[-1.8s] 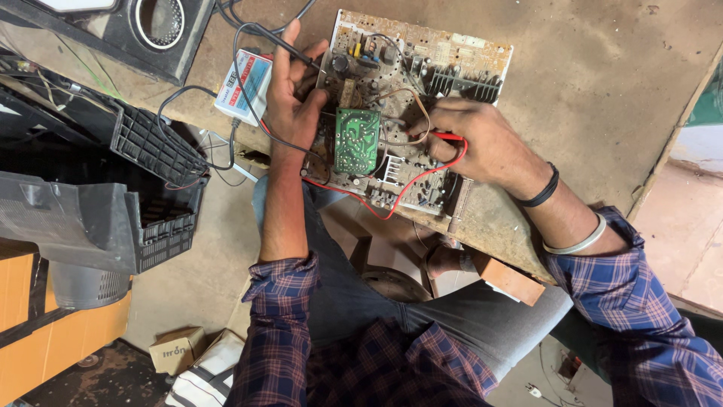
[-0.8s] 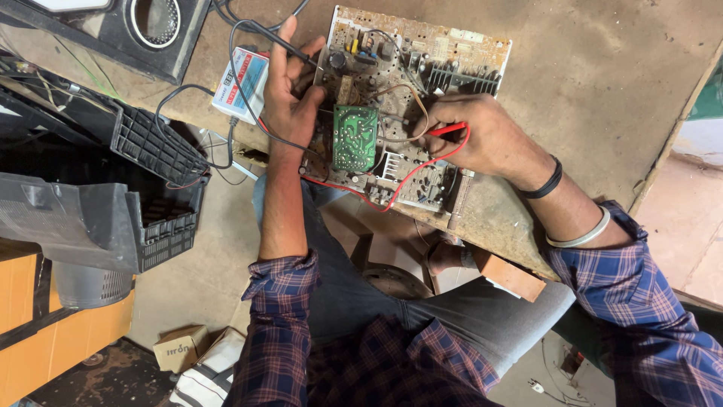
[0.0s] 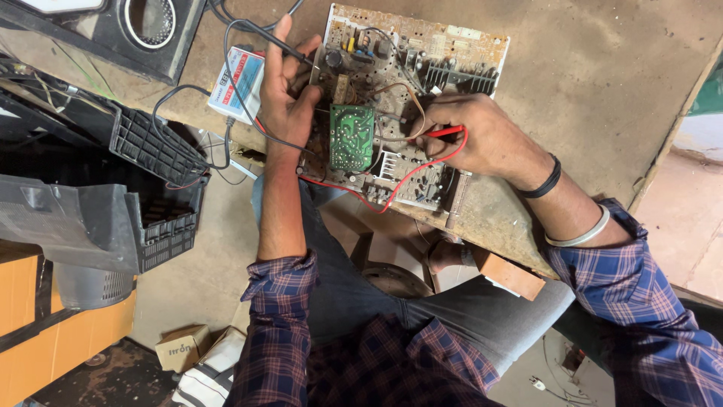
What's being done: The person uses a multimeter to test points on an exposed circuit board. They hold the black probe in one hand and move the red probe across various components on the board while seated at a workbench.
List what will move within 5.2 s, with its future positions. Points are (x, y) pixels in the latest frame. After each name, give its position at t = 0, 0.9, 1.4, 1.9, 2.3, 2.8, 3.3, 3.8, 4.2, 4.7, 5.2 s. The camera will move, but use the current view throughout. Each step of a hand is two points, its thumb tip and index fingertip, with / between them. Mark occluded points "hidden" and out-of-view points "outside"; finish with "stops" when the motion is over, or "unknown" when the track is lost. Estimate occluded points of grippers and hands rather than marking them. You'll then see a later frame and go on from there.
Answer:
red multimeter probe: (443, 131) (443, 131) (449, 133) (448, 128) (445, 132) (411, 136) (412, 128) (440, 127) (448, 128) (448, 130) (449, 134)
black multimeter probe: (285, 46) (286, 48) (286, 47) (286, 47) (282, 49) (257, 59) (255, 53) (284, 50) (285, 46) stops
left hand: (315, 94)/(283, 22) (314, 93)/(283, 27) (315, 93)/(284, 27) (313, 93)/(282, 21) (319, 87)/(280, 29) (285, 97)/(254, 40) (285, 94)/(255, 35) (319, 89)/(282, 26) (323, 82)/(284, 24) (326, 79)/(284, 25) (322, 84)/(288, 27)
right hand: (430, 146)/(415, 132) (433, 146)/(414, 132) (431, 150)/(423, 140) (427, 149)/(422, 135) (425, 153)/(417, 139) (396, 156)/(393, 144) (388, 150)/(388, 138) (425, 149)/(414, 133) (433, 148)/(423, 134) (429, 149)/(423, 135) (427, 152)/(421, 138)

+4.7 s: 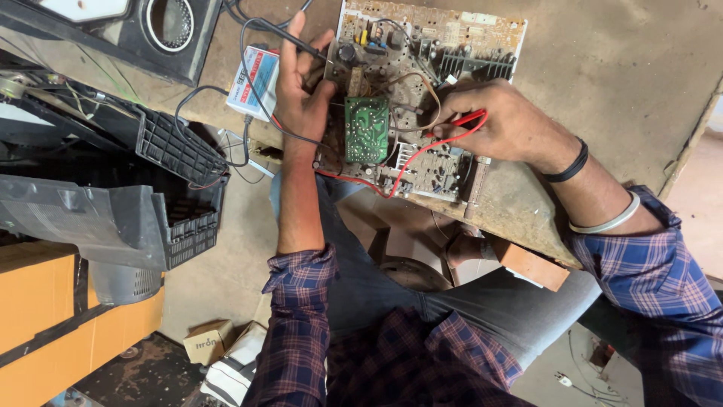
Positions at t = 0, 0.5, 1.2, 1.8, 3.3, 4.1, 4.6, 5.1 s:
left hand: (340, 74)/(297, 23) (335, 80)/(301, 24) (337, 80)/(297, 26) (333, 83)/(298, 25) (329, 84)/(296, 26) (327, 87)/(294, 26) (335, 81)/(293, 24) (327, 88)/(295, 25)

